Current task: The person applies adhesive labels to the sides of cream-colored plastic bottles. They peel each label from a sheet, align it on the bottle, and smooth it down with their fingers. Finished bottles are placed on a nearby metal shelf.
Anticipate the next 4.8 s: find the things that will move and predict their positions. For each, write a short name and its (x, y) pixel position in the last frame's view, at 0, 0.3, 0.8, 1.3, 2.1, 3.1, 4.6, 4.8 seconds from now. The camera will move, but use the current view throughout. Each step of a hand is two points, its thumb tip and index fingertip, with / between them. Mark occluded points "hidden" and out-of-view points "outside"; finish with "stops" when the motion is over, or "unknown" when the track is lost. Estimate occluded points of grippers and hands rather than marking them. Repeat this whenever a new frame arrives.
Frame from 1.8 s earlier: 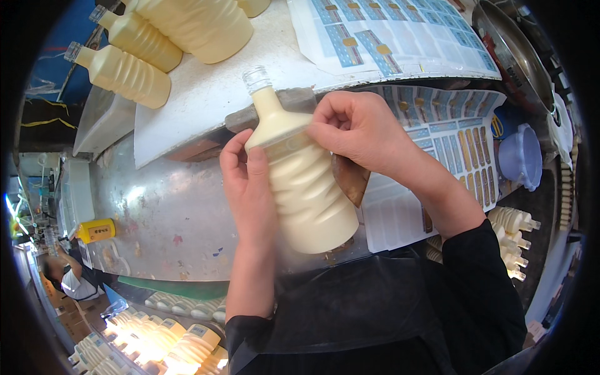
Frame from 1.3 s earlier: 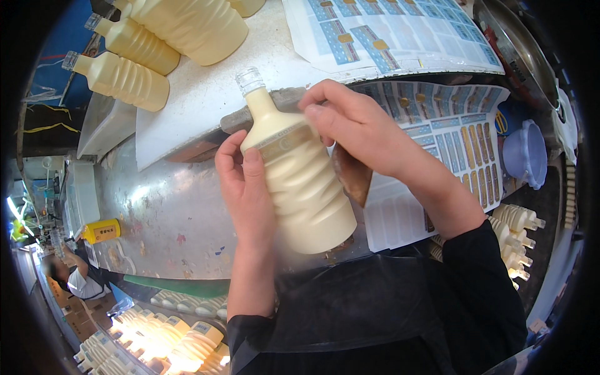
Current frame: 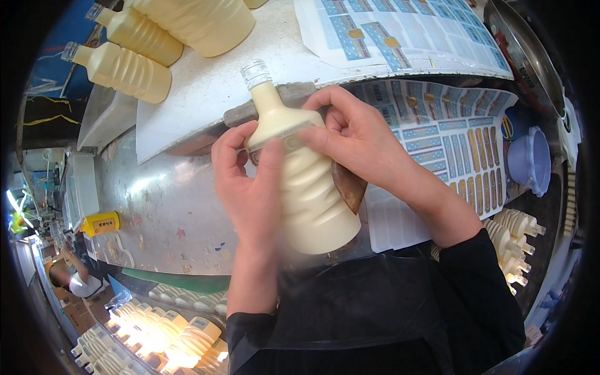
flat brown scraper: (350, 187) (350, 189) (349, 185) (354, 178) (353, 126) (344, 178) stops
left hand: (274, 142)/(254, 129) (275, 143)/(255, 129) (275, 143)/(257, 129) (275, 142)/(255, 128) (269, 140)/(257, 127) (245, 145)/(256, 126) (260, 139)/(262, 126) (262, 138)/(265, 126)
right hand: (303, 135)/(310, 117) (303, 135)/(312, 114) (305, 130)/(312, 116) (311, 112)/(308, 109) (346, 89)/(333, 82) (305, 126)/(316, 112) (294, 131)/(325, 116) (294, 131)/(325, 114)

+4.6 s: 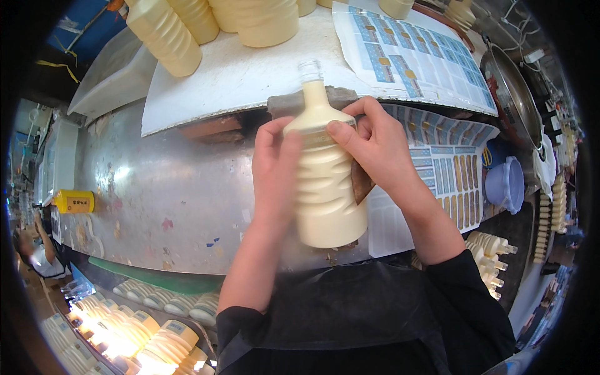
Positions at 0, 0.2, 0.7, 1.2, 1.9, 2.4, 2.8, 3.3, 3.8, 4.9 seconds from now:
flat brown scraper: (361, 182) (362, 182) (367, 179) (364, 180) (371, 114) (358, 110) (327, 104) (364, 124) (353, 162) hidden
gold oblong label: (318, 135) (319, 136) (323, 135) (325, 136) (318, 136) (321, 135) (316, 135) (315, 135) (314, 134) (332, 136)
left hand: (294, 130)/(292, 121) (295, 130)/(294, 122) (272, 133)/(288, 122) (295, 126)/(294, 122) (287, 121)/(293, 121) (288, 119)/(290, 113) (295, 117)/(291, 115) (285, 122)/(288, 118) (275, 127)/(290, 119) (267, 138)/(293, 125)
right hand: (330, 128)/(350, 123) (330, 128)/(350, 122) (336, 126)/(352, 120) (334, 128)/(351, 122) (366, 117)/(371, 94) (359, 115)/(360, 89) (340, 114)/(336, 87) (369, 117)/(369, 99) (354, 161)/(357, 153) (316, 199)/(297, 176)

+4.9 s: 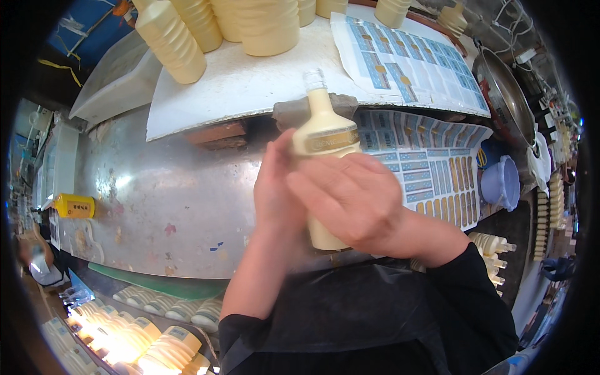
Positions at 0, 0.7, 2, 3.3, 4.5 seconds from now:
flat brown scraper: hidden (348, 105) (330, 94) (357, 102) (360, 105)
gold oblong label: (332, 141) (332, 140) (323, 139) (316, 142) (322, 137)
left hand: (270, 143)/(294, 130) (269, 145)/(296, 131) (270, 140)/(298, 131) (334, 192)/(280, 139) (336, 191)/(289, 139)
right hand: (320, 198)/(302, 176) (352, 119)/(348, 101) (342, 109)/(336, 77) (362, 109)/(362, 81) (364, 110)/(367, 81)

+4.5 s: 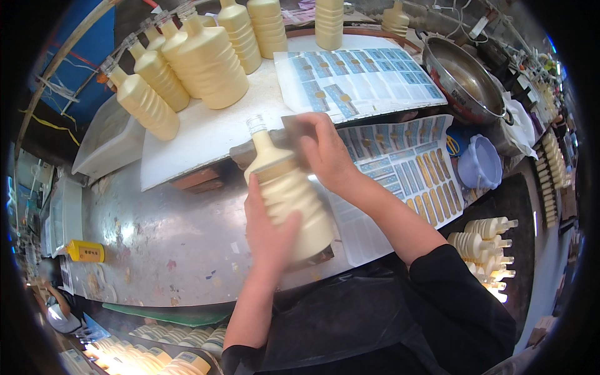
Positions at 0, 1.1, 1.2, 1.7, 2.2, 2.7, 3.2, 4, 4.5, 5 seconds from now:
flat brown scraper: (299, 135) hidden hidden hidden (352, 257) (350, 258) (353, 253) (358, 252) (352, 269) (346, 264)
blue label with gold emblem: (340, 100) (296, 218) (295, 247) (297, 238) (298, 237) (298, 237) (298, 236) (300, 233) (289, 241) (296, 238)
left hand: (295, 212)/(249, 176) (295, 254)/(255, 219) (296, 257)/(256, 216) (284, 235)/(258, 213) (281, 235)/(259, 213) (280, 234)/(258, 213) (265, 236)/(255, 214) (266, 242)/(261, 219) (254, 245)/(262, 221) (272, 239)/(260, 224)
right hand: (304, 138)/(300, 112) (337, 219)/(325, 216) (334, 248)/(321, 248) (344, 232)/(325, 235) (315, 228)/(311, 210) (314, 226)/(311, 209) (322, 216)/(311, 207) (330, 214)/(315, 203) (327, 233)/(307, 213) (313, 226)/(306, 208)

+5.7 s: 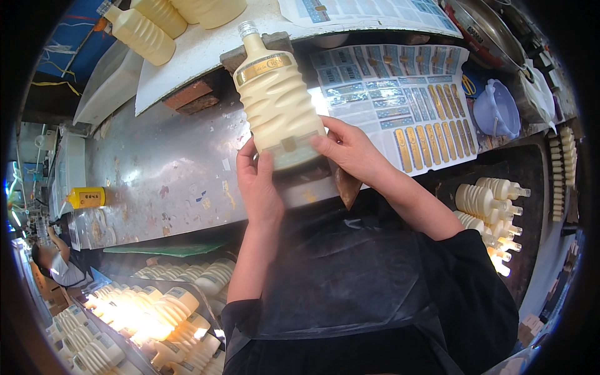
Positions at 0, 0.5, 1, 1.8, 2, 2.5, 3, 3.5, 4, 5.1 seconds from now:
flat brown scraper: (347, 187) (349, 185) (337, 135) (311, 142) (339, 138) (342, 123) (294, 176) (338, 136) hidden (330, 179)
blue label with gold emblem: (291, 151) (292, 149) (297, 147) (294, 147) (299, 145) (299, 146) (311, 140) (310, 142) (313, 139) (299, 147)
left hand: (264, 151)/(256, 137) (266, 149)/(258, 137) (280, 147)/(258, 132) (284, 144)/(255, 128) (272, 142)/(254, 129) (263, 143)/(259, 135) (266, 143)/(269, 132) (294, 146)/(269, 131) (260, 144)/(273, 130) (273, 149)/(259, 130)
right hand: (311, 140)/(306, 124) (314, 136)/(307, 122) (330, 116)/(324, 108) (320, 144)/(316, 123) (345, 135)/(345, 114) (344, 127)/(345, 106) (318, 189)/(300, 188) (338, 139)/(335, 121) (307, 187)/(291, 183) (308, 143)/(325, 111)

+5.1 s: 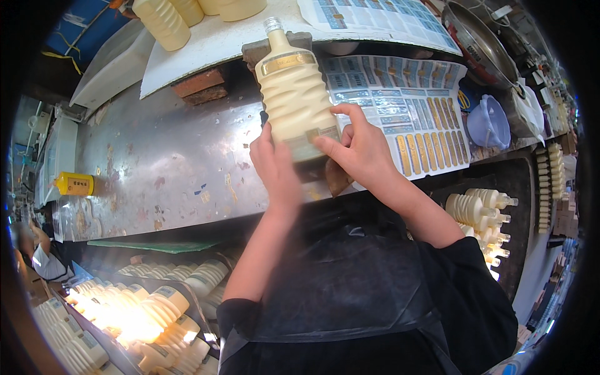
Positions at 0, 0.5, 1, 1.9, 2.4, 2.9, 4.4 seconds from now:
flat brown scraper: (337, 176) (338, 175) (339, 176) (348, 132) (312, 132) (301, 157) (335, 150)
blue label with gold emblem: (309, 143) (308, 142) (310, 142) (310, 142) (314, 145) (318, 137) (295, 148)
left hand: (284, 143)/(268, 124) (279, 137)/(268, 120) (284, 138)/(269, 120) (284, 137)/(270, 121) (279, 142)/(276, 125) (269, 144)/(278, 128) (268, 141)/(261, 129)
right hand: (320, 139)/(336, 111) (321, 139)/(336, 111) (320, 143)/(338, 115) (348, 115)/(343, 105) (329, 135)/(318, 117) (321, 182)/(305, 167) (344, 143)/(343, 126)

